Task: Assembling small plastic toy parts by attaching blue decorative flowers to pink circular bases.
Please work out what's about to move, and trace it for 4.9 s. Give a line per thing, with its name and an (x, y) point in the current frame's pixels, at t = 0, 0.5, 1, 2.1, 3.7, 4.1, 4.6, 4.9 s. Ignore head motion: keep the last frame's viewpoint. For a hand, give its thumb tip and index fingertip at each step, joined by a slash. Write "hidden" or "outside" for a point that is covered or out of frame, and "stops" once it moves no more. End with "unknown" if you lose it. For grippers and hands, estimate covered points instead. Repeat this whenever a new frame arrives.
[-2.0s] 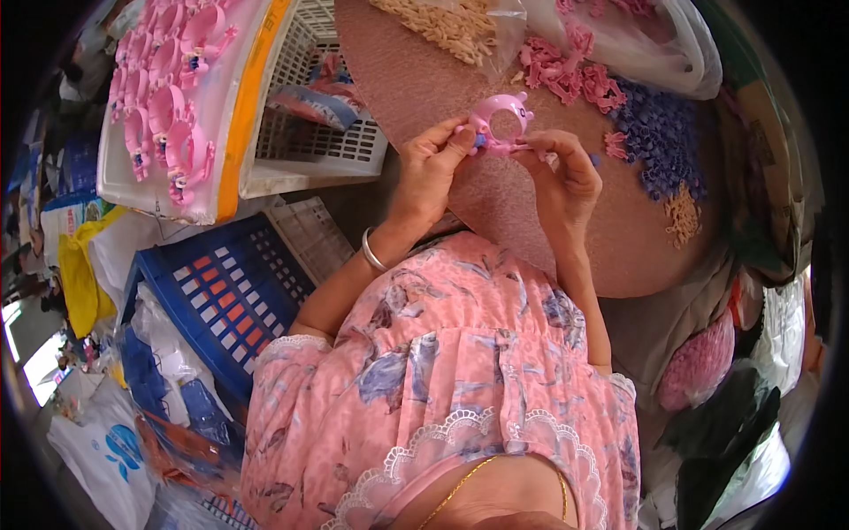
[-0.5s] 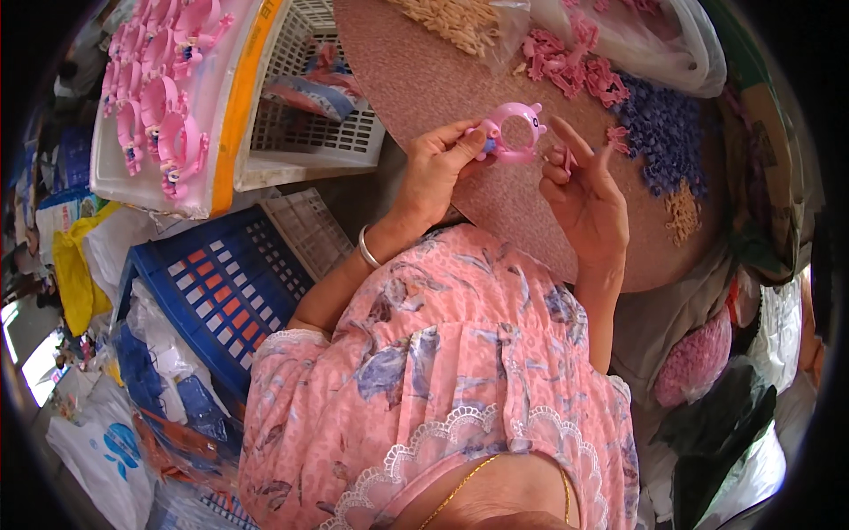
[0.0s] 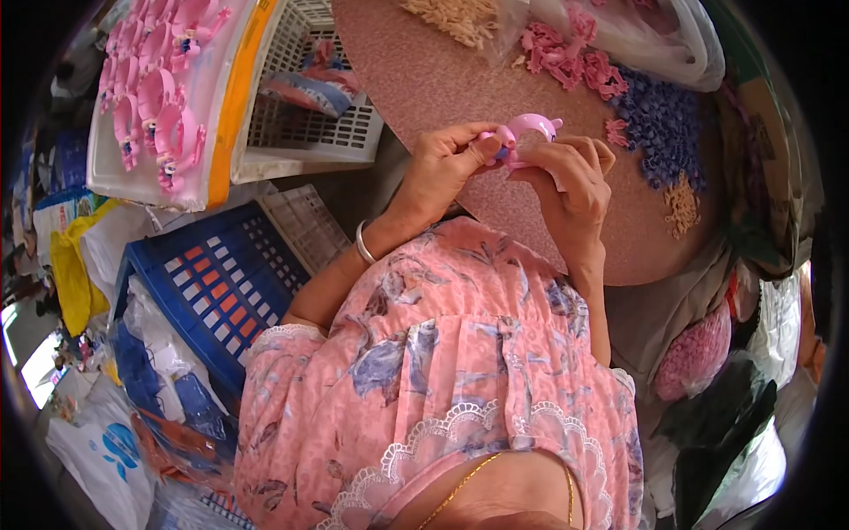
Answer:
pink ring base with blue decoration: (523, 138) (523, 140) (514, 133) (507, 130) (69, 179) (107, 124) hidden hidden
left hand: (494, 136)/(505, 131) (501, 152)/(501, 135) (493, 151)/(496, 137) (488, 141)/(487, 126) (90, 179)/(84, 183) (122, 132)/(105, 121) (54, 233)/(44, 233) (336, 144)/(332, 121)
right hand: (520, 166)/(528, 153) (523, 164)/(547, 145) (511, 160)/(516, 143) (531, 153)/(515, 142) (609, 124)/(606, 107) (616, 135)/(612, 119) (643, 161)/(645, 148) (611, 198)/(618, 181)

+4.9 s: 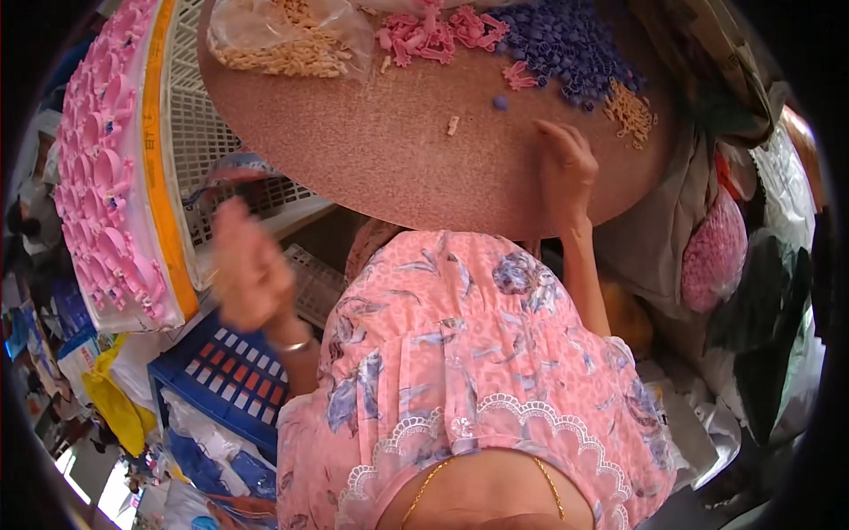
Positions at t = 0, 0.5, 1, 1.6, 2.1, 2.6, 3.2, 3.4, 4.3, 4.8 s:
brown and green sack: (710, 60) (710, 60) (710, 60) (710, 60) hidden hidden hidden hidden outside outside
left hand: (258, 231)/(242, 217) (391, 181)/(400, 162) (375, 117)/(385, 86) (383, 85)/(389, 66) (401, 75)/(401, 48) unknown
right hand: (546, 141)/(543, 122) (486, 124)/(474, 97) (488, 89)/(479, 62) (604, 26)/(610, 11) outside unknown

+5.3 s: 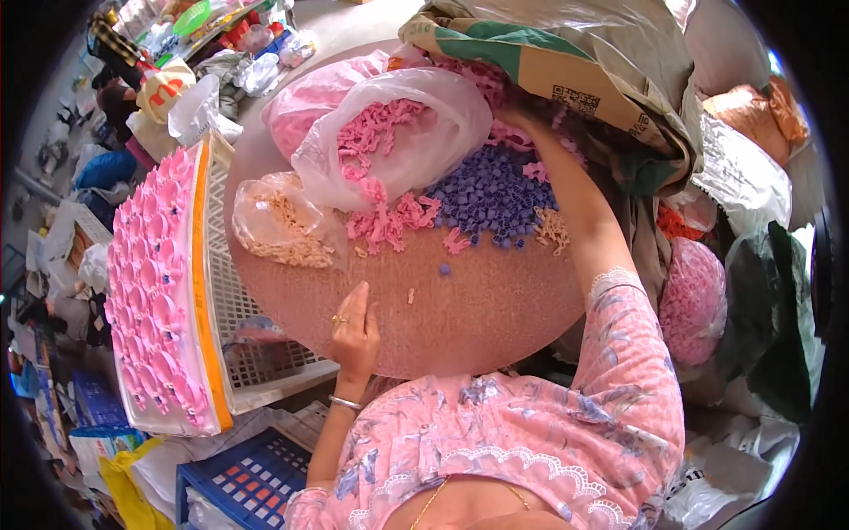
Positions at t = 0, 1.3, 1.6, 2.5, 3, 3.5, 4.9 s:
pink ring base: hidden hidden (347, 339) (329, 340) (329, 340) (329, 340) (321, 351)
left hand: (370, 306)/(363, 285) (395, 321)/(357, 291) (358, 301)/(338, 277) (394, 298)/(395, 293) (412, 294)/(415, 288) (363, 271)/(357, 265) (334, 322)/(342, 297)
right hand: (485, 102)/(500, 79) (404, 306)/(395, 275) (465, 285)/(463, 266) (494, 277)/(500, 260) (501, 275)/(500, 265) (501, 277)/(502, 265) (422, 315)/(400, 301)

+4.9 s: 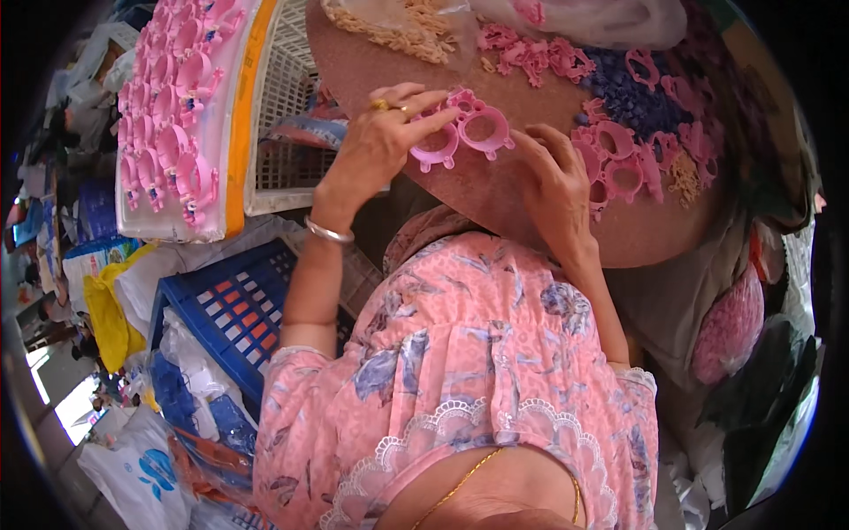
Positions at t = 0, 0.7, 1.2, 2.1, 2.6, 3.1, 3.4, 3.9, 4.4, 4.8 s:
pink ring base: (434, 143) (430, 76) (421, 83) stops
pink ring base: (483, 127) (463, 106) (459, 100) (449, 86) stops
pink ring base: (584, 162) (562, 164) (508, 136) (492, 89) (508, 93) stops
pink ring base: (612, 139) (612, 139) (612, 137) (543, 104) (553, 103) stops
pink ring base: (587, 195) (587, 195) (587, 195) (589, 171) (582, 185) (586, 147) stops
pink ring base: hidden hidden hidden hidden hidden (619, 157) (598, 165) (593, 147) (588, 129) (606, 140)
pink ring base: hidden hidden hidden hidden hidden (628, 176) (635, 215) (599, 187) (595, 193) (614, 191)
left hand: (421, 129)/(446, 103) (435, 100)/(417, 98) (487, 138)/(481, 101) (518, 178)/(530, 143) (534, 208)/(552, 189) (584, 194)/(599, 185) (565, 180)/(578, 171) (572, 182)/(591, 178) (554, 146)/(579, 127) (560, 160)/(585, 153)
right hand: (528, 165)/(517, 137) (557, 180)/(574, 157) (591, 157)/(597, 137) (569, 196)/(584, 182) (612, 180)/(617, 165) (625, 197)/(631, 183) (643, 226)/(644, 213) (609, 207)/(614, 185) (614, 185)/(636, 167) (611, 199)/(628, 170)

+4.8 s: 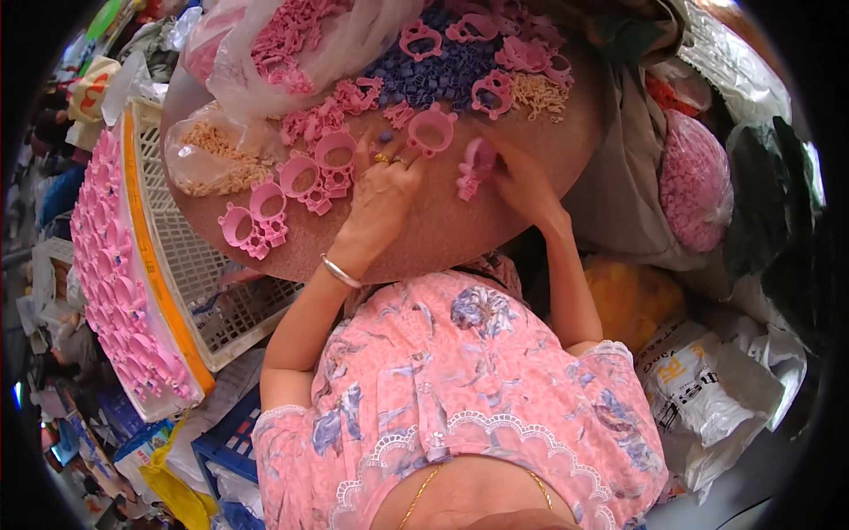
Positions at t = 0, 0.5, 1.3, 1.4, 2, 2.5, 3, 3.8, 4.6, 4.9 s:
pink ring base: (431, 131) (417, 130) (403, 129) stops
pink ring base: (475, 164) (460, 150) (455, 136) stops
pink ring base: (492, 93) (540, 108) (497, 127) stops
pink ring base: (523, 56) (523, 56) (552, 42) (560, 63) (470, 178) (470, 178) (475, 176) (468, 193) hidden hidden
pink ring base: (472, 28) (472, 28) (472, 28) (472, 28) (478, 22) (420, 237) stops
pink ring base: hidden hidden (519, 54) (519, 54) (519, 54) (563, 48) (511, 193) (508, 192) (498, 169) (497, 175)
pink ring base: hidden hidden hidden hidden hidden hidden hidden hidden (529, 79) (550, 165)
left hand: (407, 179)/(424, 156) (451, 193)/(454, 157) (458, 162)/(455, 132) (466, 124)/(473, 103) (488, 51)/(495, 46) (384, 219)/(396, 214) (444, 195)/(460, 183) (426, 188)/(462, 188) (477, 233)/(508, 188) (475, 224)/(509, 176)
right hand: (480, 172)/(475, 136) (525, 124)/(525, 116) (551, 65)/(557, 57) (547, 92)/(556, 84) (540, 134)/(549, 117) (555, 58)/(569, 47) (551, 202)/(529, 190) (518, 175)/(522, 160) (564, 94)/(543, 82) (565, 171)/(550, 158)

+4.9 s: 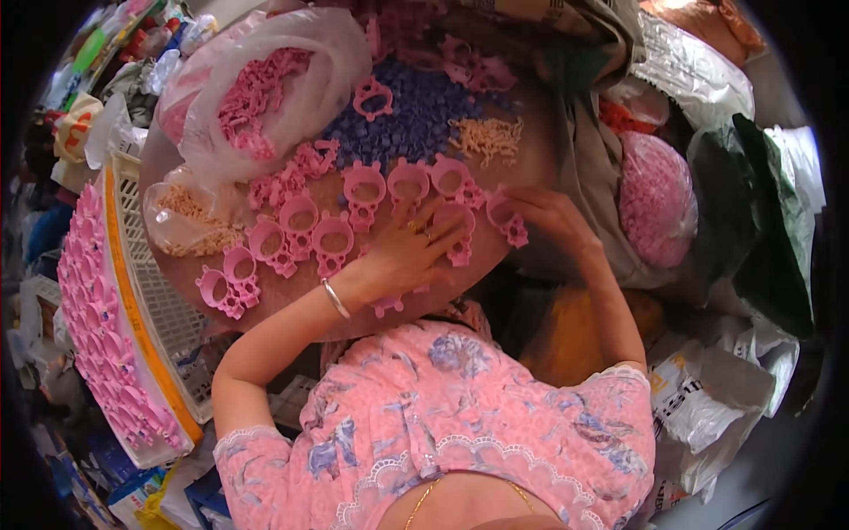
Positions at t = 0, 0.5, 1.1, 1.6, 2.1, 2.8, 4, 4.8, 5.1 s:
pink ring base: (373, 99) (373, 99) (373, 99) (390, 76) (270, 319) (275, 297) stops
small blue decorative piece: hidden hidden hidden hidden hidden hidden (506, 216) (514, 234) (512, 231)
left hand: (439, 276)/(468, 228) (397, 301)/(394, 254) (343, 352)/(299, 305) (305, 328)/(272, 299) (267, 343)/(229, 318) (293, 323)/(249, 308) (304, 322)/(273, 302) stops
right hand: (526, 215)/(509, 204) (517, 85)/(521, 87) (355, 305)/(333, 302) (405, 78)/(404, 68) (310, 298)/(291, 306) (365, 171)/(357, 163) (532, 218)/(533, 213) (535, 236)/(531, 227) (529, 234)/(521, 224)

